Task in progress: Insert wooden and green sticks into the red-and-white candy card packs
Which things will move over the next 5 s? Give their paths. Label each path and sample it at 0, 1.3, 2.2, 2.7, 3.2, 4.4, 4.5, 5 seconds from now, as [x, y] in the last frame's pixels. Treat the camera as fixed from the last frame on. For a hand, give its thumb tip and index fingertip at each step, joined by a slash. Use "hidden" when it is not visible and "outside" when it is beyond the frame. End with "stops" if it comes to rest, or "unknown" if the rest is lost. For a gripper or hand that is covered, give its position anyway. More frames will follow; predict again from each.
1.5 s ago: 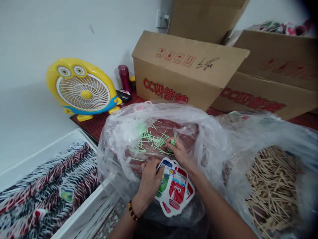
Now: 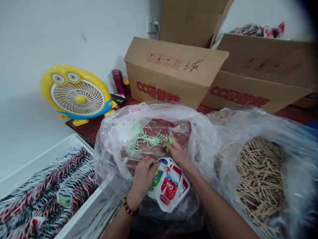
red-and-white candy card pack: [165, 183] [160, 176] [186, 211] [191, 220] outside outside outside [215, 234]
bunch of green sticks: [169, 143] [193, 158] [192, 175] [195, 181] [239, 192] [233, 202] [230, 201] [216, 195]
left hand: [159, 162]/[158, 169] [157, 160]/[154, 164] [183, 184]/[174, 192] [189, 195]/[182, 200] [193, 205]/[185, 214] [200, 206]/[194, 211] [200, 206]/[194, 211] [200, 197]/[196, 199]
right hand: [167, 142]/[166, 143] [187, 160]/[184, 164] [193, 180]/[193, 185] [195, 186]/[197, 192] [244, 183]/[238, 181] [237, 196]/[227, 190] [231, 196]/[222, 189] [222, 190]/[207, 177]

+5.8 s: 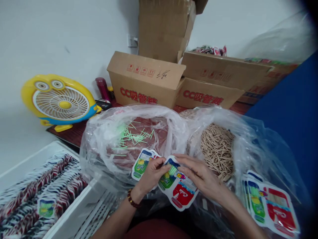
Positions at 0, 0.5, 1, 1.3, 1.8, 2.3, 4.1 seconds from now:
red-and-white candy card pack: [178, 183] [176, 179] [177, 175] [178, 176] [180, 180] [177, 190] [183, 198]
left hand: [171, 165]/[172, 169] [169, 163]/[170, 164] [174, 169]/[174, 167] [177, 174]/[176, 167] [179, 177]/[177, 171] [184, 183]/[179, 179] [189, 189]/[184, 190]
right hand: [182, 169]/[173, 160] [179, 162]/[172, 160] [182, 166]/[182, 167] [185, 167]/[185, 170] [186, 170]/[187, 172] [185, 177]/[186, 179] [213, 166]/[207, 163]

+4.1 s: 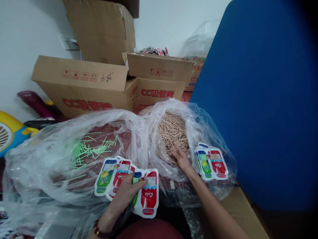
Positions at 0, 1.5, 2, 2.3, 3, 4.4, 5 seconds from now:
red-and-white candy card pack: [145, 192] [160, 188] [158, 183] [158, 179] [155, 175] [161, 173] [162, 172]
bunch of wooden sticks: [174, 153] [176, 153] [171, 157] [166, 157] hidden hidden hidden
left hand: [149, 181]/[146, 184] [164, 178]/[162, 178] [162, 176]/[162, 174] [160, 170]/[161, 169] [158, 167]/[156, 165] [162, 167]/[160, 167] [161, 167]/[160, 168]
right hand: [171, 151]/[169, 150] [177, 150]/[176, 148] [169, 158]/[167, 156] [167, 159]/[161, 149] [159, 172]/[158, 164] [165, 172]/[163, 165] [166, 170]/[163, 164]

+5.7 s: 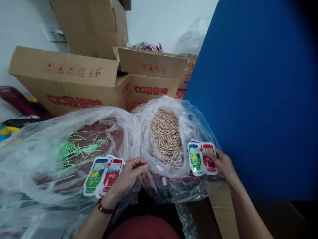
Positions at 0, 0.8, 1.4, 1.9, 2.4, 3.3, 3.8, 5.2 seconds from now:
red-and-white candy card pack: [202, 159] [187, 161] stops
red-and-white candy card pack: [103, 177] [103, 177] [103, 177] [103, 177] [103, 177] [90, 178] [94, 185] [98, 191]
bunch of green sticks: hidden hidden hidden hidden [73, 143] [96, 147] [98, 144] [104, 150]
left hand: [148, 165]/[148, 168] [89, 166]/[84, 168] [91, 169]/[93, 171] [91, 170]/[94, 166] [89, 168]/[91, 171] [80, 168]/[83, 171] [84, 173]/[85, 178] [94, 171]/[95, 179]
right hand: [204, 152]/[205, 151] [143, 141]/[141, 143] [69, 145]/[71, 147] unknown

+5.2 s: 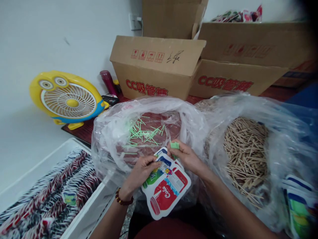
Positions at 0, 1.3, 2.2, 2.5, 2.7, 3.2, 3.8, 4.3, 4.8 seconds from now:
red-and-white candy card pack: [165, 187] [207, 213] [207, 215] [209, 217] [209, 217] [207, 216] [206, 216] [192, 202] [190, 203]
bunch of green sticks: [174, 146] [187, 148] [185, 154] [186, 154] [186, 155] [185, 155] [185, 155] [193, 152] [194, 159]
left hand: [161, 163]/[159, 170] [188, 186]/[189, 193] [190, 192]/[189, 200] [192, 194]/[191, 201] [192, 192]/[191, 200] [191, 192]/[190, 200] [189, 192]/[190, 200] [178, 181]/[180, 187] [177, 175]/[171, 186]
right hand: [170, 149]/[171, 150] [189, 143]/[187, 144] [187, 147]/[188, 146] [187, 147]/[188, 147] [188, 146]/[190, 147] [186, 147]/[188, 148] [185, 147]/[187, 147] [193, 145]/[192, 145] [193, 155]/[191, 154]

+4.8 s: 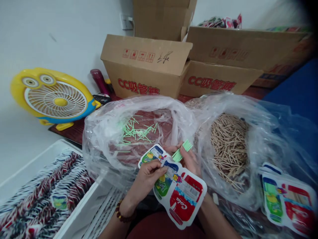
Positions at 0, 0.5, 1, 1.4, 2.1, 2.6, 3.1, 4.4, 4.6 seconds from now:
red-and-white candy card pack: [179, 191] [178, 179] [180, 163] [191, 159] [207, 177] [208, 180] [198, 176] [202, 185] [206, 187]
bunch of wooden sticks: hidden hidden hidden hidden hidden hidden hidden [226, 164] [247, 163]
left hand: [167, 168]/[162, 178] [169, 160]/[169, 162] [171, 154]/[174, 157] [179, 153]/[182, 152] [214, 170]/[207, 174] [214, 173]/[208, 179] [204, 168]/[199, 173] [207, 177]/[203, 182] [212, 178]/[210, 183]
right hand: [181, 148]/[180, 146] [185, 144]/[177, 138] [189, 160]/[190, 163] [201, 158]/[203, 163] [213, 165]/[215, 173] [239, 135]/[235, 136] [233, 135]/[227, 135] [229, 162]/[223, 163] [250, 159]/[245, 157]

